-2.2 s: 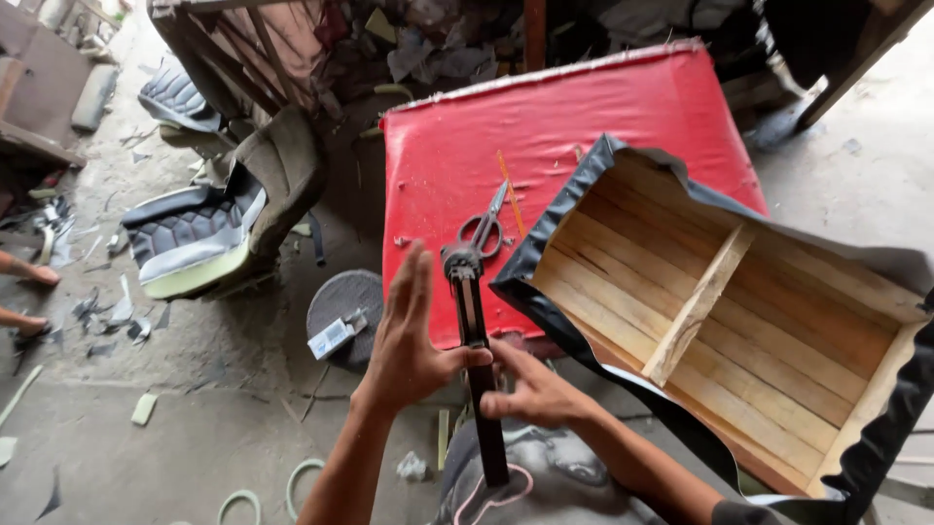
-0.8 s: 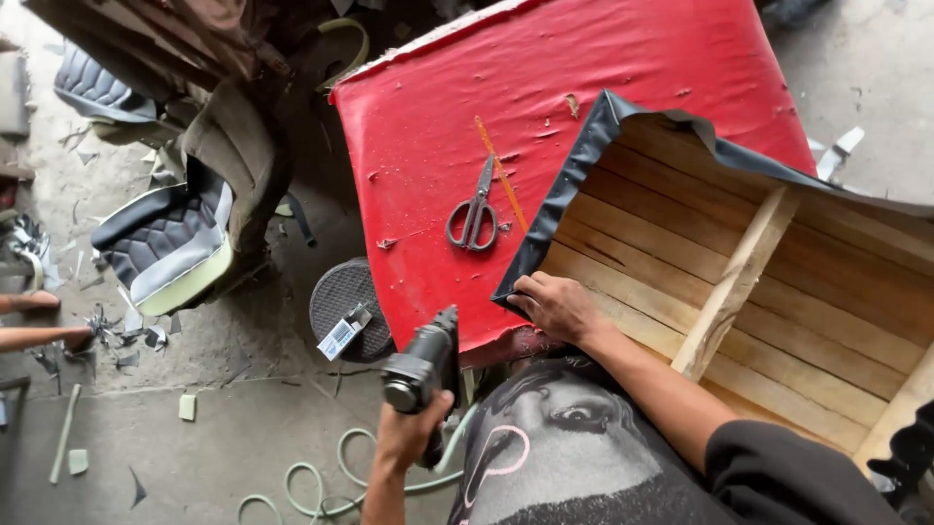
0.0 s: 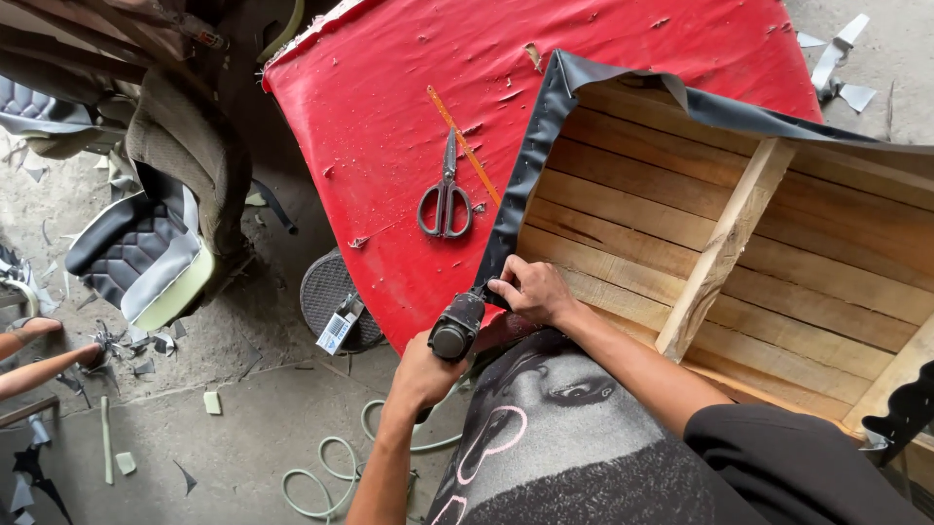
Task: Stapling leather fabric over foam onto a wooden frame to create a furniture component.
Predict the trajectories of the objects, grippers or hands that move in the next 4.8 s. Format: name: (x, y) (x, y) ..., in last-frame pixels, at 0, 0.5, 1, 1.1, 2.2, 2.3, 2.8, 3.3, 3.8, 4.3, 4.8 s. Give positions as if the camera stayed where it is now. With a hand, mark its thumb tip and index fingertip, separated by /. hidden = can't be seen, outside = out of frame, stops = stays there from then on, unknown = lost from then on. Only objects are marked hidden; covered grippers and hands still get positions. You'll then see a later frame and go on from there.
pneumatic staple gun: (457, 331) (468, 331) (467, 358) (438, 348) (419, 290) stops
wooden frame with black leather cover: (725, 255) (725, 255) (725, 255) (725, 255) (645, 321) (671, 293) (701, 249) (733, 252) (760, 269) (736, 269) (705, 282)
left hand: (462, 361)/(456, 353) (475, 366)/(470, 372) (479, 394)/(471, 388) (457, 382)/(454, 369) (547, 275)/(526, 257) (578, 220)/(546, 211) (614, 148)/(580, 156) (726, 139)/(706, 141) (703, 184)/(696, 196) (705, 180)/(688, 203) (693, 178)/(668, 189)
right hand: (493, 285)/(508, 283) (492, 282)/(509, 279) (492, 283)/(518, 279) (495, 283)/(519, 279) (660, 325)/(672, 341) (693, 277)/(713, 300) (706, 204)/(741, 220) (716, 139)/(728, 159) (689, 202)/(705, 229) (694, 197)/(734, 240) (681, 196)/(736, 241)

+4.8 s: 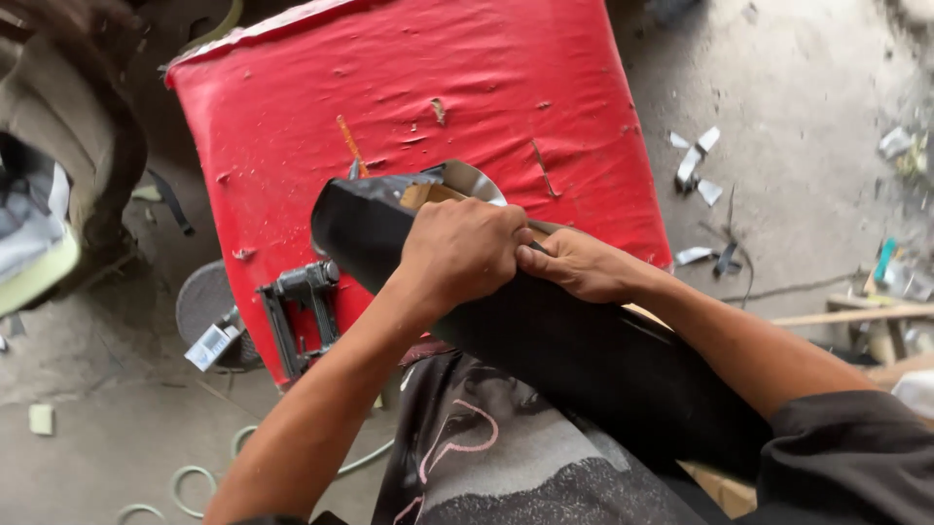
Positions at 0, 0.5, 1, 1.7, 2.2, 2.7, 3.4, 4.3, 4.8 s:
pneumatic staple gun: (299, 309) (299, 309) (299, 309) (299, 309) (294, 305) (308, 369) (376, 383) (331, 405) (330, 396)
wooden frame with black leather cover: (547, 328) (549, 315) (546, 310) (561, 260) (551, 296) stops
left hand: (518, 239)/(503, 245) (611, 310)/(553, 261) (505, 299)/(477, 250) (447, 243)/(430, 218) (349, 325)/(301, 296) (322, 406)/(315, 413) (375, 434)/(363, 435) (329, 450)/(316, 454) (328, 440)/(326, 434)
right hand: (516, 253)/(553, 295) (535, 277)/(537, 294) (515, 257)/(542, 301) (545, 212)/(555, 255) (437, 280)/(453, 317) (398, 307)/(438, 323) (394, 317)/(431, 333) (410, 319)/(436, 329) (421, 347)/(430, 348)

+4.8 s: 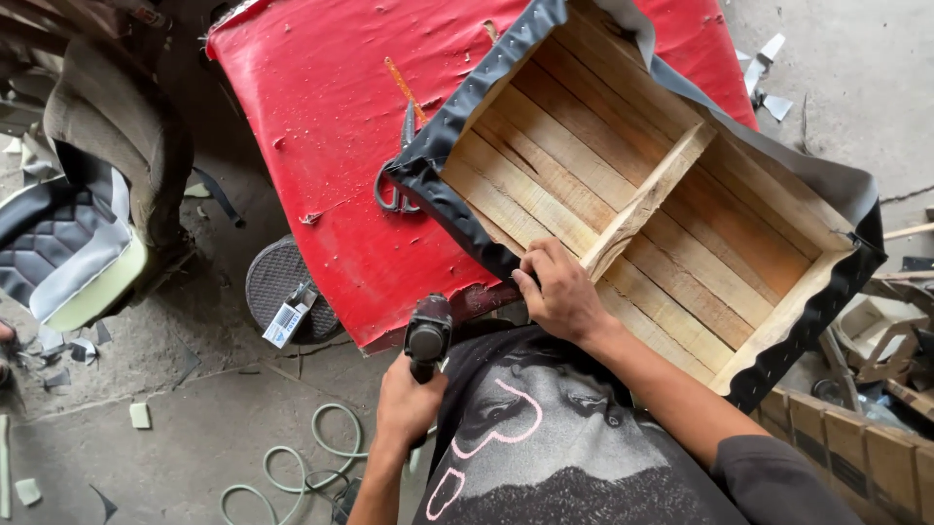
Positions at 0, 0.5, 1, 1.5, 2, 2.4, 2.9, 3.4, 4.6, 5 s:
pneumatic staple gun: (428, 338) (394, 292) (442, 277) stops
wooden frame with black leather cover: (642, 207) (634, 211) (639, 235) (668, 199) (695, 144) (681, 126) (678, 125) (673, 101) (638, 127) (626, 136)
thin orange blade: (404, 88) (404, 88) (404, 88) (404, 88) (404, 88) (404, 88) (404, 88) (404, 88) (404, 88) (416, 106)
left hand: (435, 380)/(430, 375) (414, 314)/(386, 296) (491, 241)/(451, 179) (621, 105)/(593, 113) (664, 61)/(660, 71) (658, 41)/(647, 67) (647, 62)/(638, 83) (652, 44)/(617, 76) (768, 76)/outside (480, 167)/(473, 139)
right hand: (517, 275)/(527, 275) (526, 260)/(540, 262) (605, 263)/(611, 224) (612, 124)/(643, 147) (636, 98)/(661, 131) (646, 79)/(685, 122) (645, 92)/(684, 131) (653, 83)/(686, 125) (662, 76)/(687, 124) (612, 68)/(620, 128)

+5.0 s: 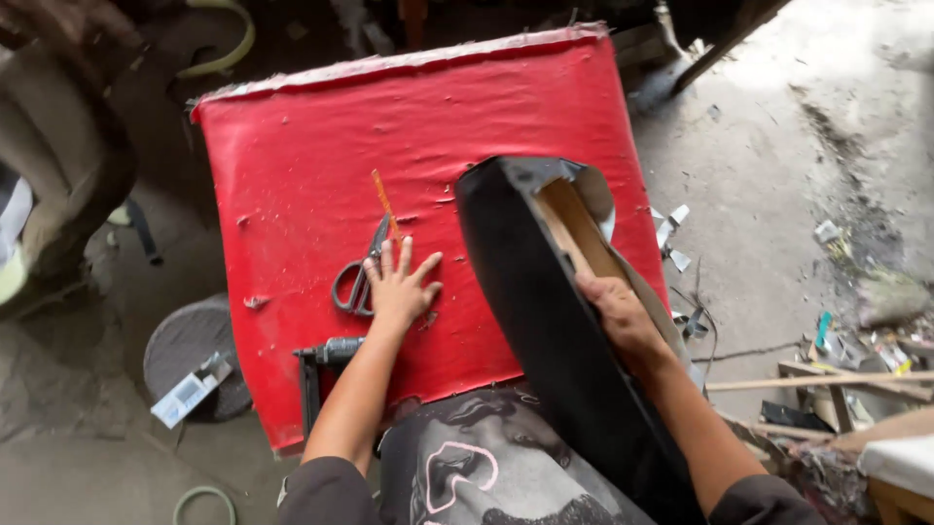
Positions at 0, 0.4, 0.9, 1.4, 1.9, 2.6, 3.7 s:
pneumatic staple gun: (321, 367) (321, 367) (342, 371) (375, 426) (439, 423) (435, 440) (324, 404)
wooden frame with black leather cover: (576, 321) (552, 352) (565, 360) (559, 368) (560, 368) (563, 370) (551, 377)
scissors: (362, 274) (328, 238) stops
thin orange blade: (390, 216) (345, 181) (347, 190) stops
left hand: (438, 284)/(437, 256) (362, 252)/(383, 224) (372, 400)/(325, 362) (328, 457)/(319, 472) (365, 444)/(370, 440) (373, 473)/(362, 476) (370, 399)/(336, 366)
right hand: (573, 264)/(573, 313) (495, 321)/(498, 360) (429, 338)/(441, 372) (410, 359)/(441, 381) (408, 356)/(437, 382) (408, 355)/(437, 382) (485, 491)/(500, 463)

